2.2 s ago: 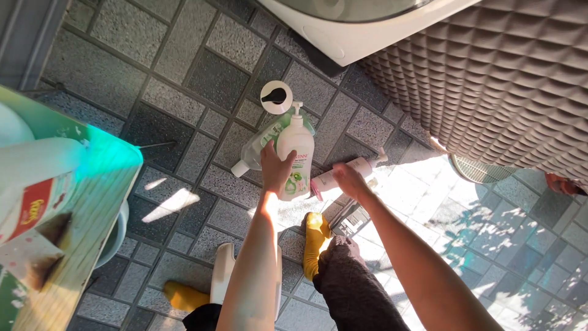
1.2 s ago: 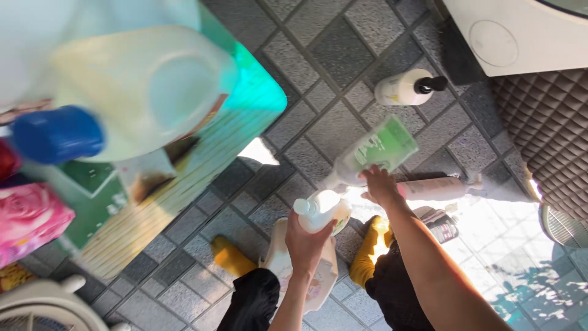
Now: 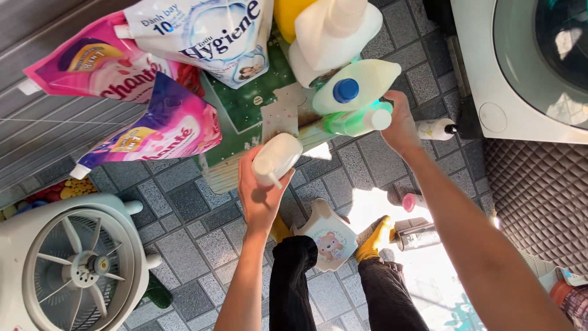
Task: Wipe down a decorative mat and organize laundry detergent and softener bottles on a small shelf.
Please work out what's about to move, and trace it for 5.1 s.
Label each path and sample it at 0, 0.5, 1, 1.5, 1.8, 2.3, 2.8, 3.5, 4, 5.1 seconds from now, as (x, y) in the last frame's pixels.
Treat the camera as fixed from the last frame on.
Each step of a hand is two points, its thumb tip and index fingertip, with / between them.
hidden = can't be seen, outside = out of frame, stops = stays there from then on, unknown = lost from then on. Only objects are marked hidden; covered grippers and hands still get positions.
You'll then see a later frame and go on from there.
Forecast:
white pump bottle with green label: (277, 158) (273, 74) (291, 72) stops
white bottle with black pump: (434, 130) (434, 130) (434, 130) (434, 130) (434, 130) (434, 130) (434, 130) (390, 159) (329, 209) (261, 164)
pink pump bottle with purple top: (415, 202) (415, 202) (415, 202) (415, 202) (415, 202) (415, 202) (447, 200) (444, 196) (415, 203) (306, 126)
left hand: (292, 170)/(265, 149) (282, 94)/(261, 63) (268, 109)/(229, 76) (357, 180)/(340, 173) (405, 183)/(403, 169) (418, 179)/(417, 160) (479, 131)/(486, 118) (401, 160)/(395, 159) (342, 216)/(338, 216) (259, 178)/(254, 165)
right hand: (376, 115)/(386, 96) (351, 155)/(371, 144) (347, 169)/(360, 159) (386, 202)/(382, 198) (409, 222)/(406, 221) (410, 212)/(409, 216) (443, 197)/(442, 207) (432, 203)/(442, 200) (404, 205)/(418, 185) (322, 138)/(343, 98)

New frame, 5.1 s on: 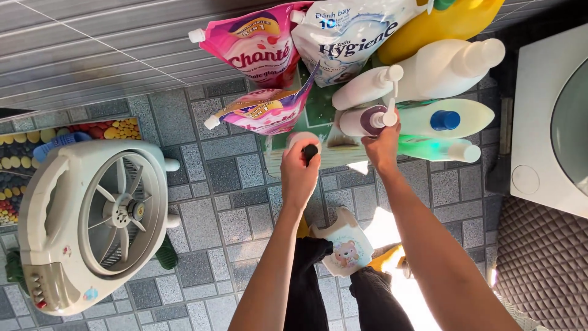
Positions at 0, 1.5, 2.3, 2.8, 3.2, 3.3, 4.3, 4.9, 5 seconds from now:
white bottle with black pump: (303, 147) (284, 117) (224, 74) stops
pink pump bottle with purple top: (364, 120) (387, 105) stops
black Sunsilk bottle: (421, 242) (421, 242) (421, 242) (410, 216) (423, 206) (425, 211) (307, 193) (304, 160) (305, 161)
white pump dispenser with tube: (507, 211) (507, 211) (507, 211) (471, 203) (491, 181) (494, 176) (307, 207) (304, 169) (306, 168)
left hand: (317, 156)/(315, 143) (330, 118)/(326, 102) (420, 231)/(402, 213) unknown
right hand: (364, 136)/(395, 105) (379, 199)/(383, 180) (392, 227)/(396, 229) (405, 209)/(400, 216) (431, 210)/(422, 208) (438, 217)/(426, 212) (353, 223)/(348, 185) (390, 224)/(389, 196) (398, 224)/(396, 196)

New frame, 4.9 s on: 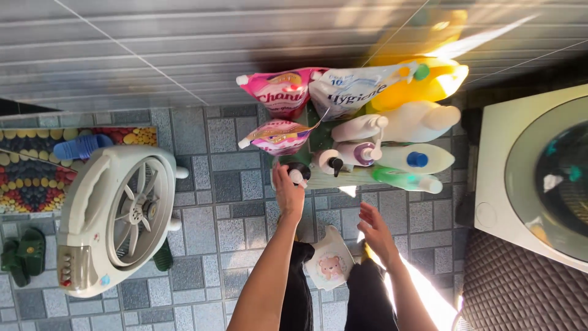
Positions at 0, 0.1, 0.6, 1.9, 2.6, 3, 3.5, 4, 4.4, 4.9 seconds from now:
white pump bottle with green label: (358, 129) (358, 129) (358, 129) (358, 129) (358, 129) (374, 118) (358, 118) (344, 131) stops
white bottle with black pump: (329, 162) (329, 162) (329, 162) (339, 148) (343, 165) (348, 160) (347, 155) (338, 152) (343, 158) (340, 169)
pink pump bottle with purple top: (358, 154) (358, 154) (358, 154) (367, 147) (378, 156) (378, 156) (378, 156) (374, 143) (378, 144) (371, 157)
white pump dispenser with tube: (297, 177) (298, 177) (306, 165) stops
left hand: (305, 182)/(288, 167) (307, 184)/(286, 166) (326, 199)/(296, 187) (348, 157)/(337, 150) (351, 173)/(336, 166) (349, 175)/(334, 172) (348, 166)/(337, 161) (353, 153)/(340, 146) (364, 166)/(349, 161) (352, 206)/(335, 197)
right hand: (359, 226)/(361, 204) (366, 226)/(367, 205) (407, 207)/(400, 192) (384, 157)/(375, 148) (402, 126)/(410, 115) (380, 119)/(381, 116) (373, 129)/(385, 113) (381, 149)/(387, 138) (390, 154)/(400, 141) (441, 200)/(433, 193)

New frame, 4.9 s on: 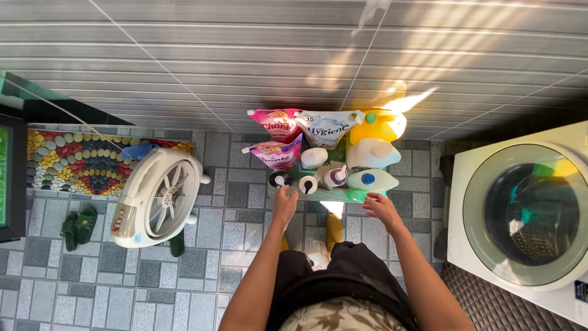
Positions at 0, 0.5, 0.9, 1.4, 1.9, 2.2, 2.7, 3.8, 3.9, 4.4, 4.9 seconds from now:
left hand: (296, 193)/(288, 186) (288, 200)/(283, 194) (296, 193)/(290, 186) (332, 191)/(321, 185) (341, 208)/(331, 200) (332, 212)/(322, 204) (296, 208)/(291, 200) (303, 184)/(295, 170) (305, 182)/(295, 169) (309, 181)/(298, 163) (293, 184)/(285, 171)
right hand: (366, 198)/(366, 195) (356, 205)/(356, 202) (349, 208)/(348, 206) (394, 204)/(390, 203) (393, 209)/(387, 208) (380, 214)/(375, 213) (329, 219)/(326, 217) (316, 196)/(317, 187) (318, 195)/(320, 185) (323, 193)/(327, 182) (314, 197)/(313, 192)

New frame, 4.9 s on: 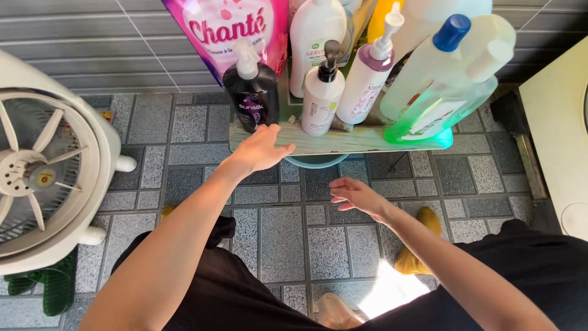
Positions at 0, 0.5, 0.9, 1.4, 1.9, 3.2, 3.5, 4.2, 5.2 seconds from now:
black Sunsilk bottle: (252, 97) (268, 91) (265, 97) (297, 159) (308, 177) (270, 166) (256, 161) (274, 165) (291, 169)
white pump dispenser with tube: (246, 60) (267, 54) (264, 58) (305, 104) (336, 119) (344, 127) (339, 125) (258, 117) (343, 198)
left hand: (292, 148)/(276, 129) (285, 128)/(242, 94) (288, 107)/(248, 77) (324, 156)/(286, 124) (330, 186)/(314, 144) (289, 191)/(281, 148) (275, 172)/(252, 140) (305, 188)/(276, 171) (315, 208)/(294, 176)
right hand: (334, 188)/(331, 183) (306, 186)/(307, 166) (316, 184)/(311, 166) (324, 148)/(343, 146) (324, 140)/(329, 138) (375, 146)/(370, 128) (368, 149)/(372, 133) (304, 146)/(305, 134) (359, 222)/(367, 210)

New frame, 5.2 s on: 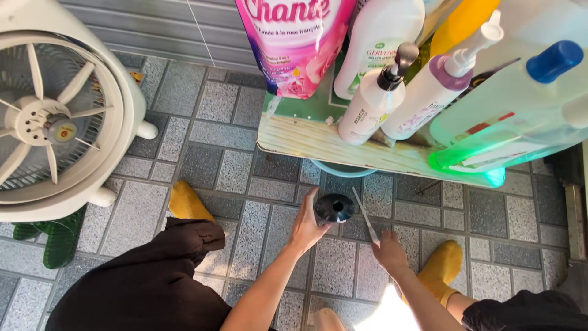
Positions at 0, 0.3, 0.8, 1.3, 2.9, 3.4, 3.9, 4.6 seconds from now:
black Sunsilk bottle: (333, 209) (342, 233) (342, 233) (342, 233) (342, 233) (342, 233) (342, 233) hidden
white pump dispenser with tube: (370, 228) (388, 262) (388, 262) (388, 262) (388, 262) (388, 262) (388, 262) hidden
white Hygiene refill pouch: (472, 8) (472, 8) (472, 8) outside hidden hidden hidden (404, 228)
left hand: (333, 224)/(316, 187) (290, 207)/(282, 187) (263, 95)/(248, 82) (286, 88)/(276, 81) (290, 85)/(293, 77) (331, 117)/(337, 111) (329, 168)/(329, 162) (366, 194)/(373, 168)
right hand: (374, 242)/(384, 231) (367, 236)/(374, 220) outside outside unknown

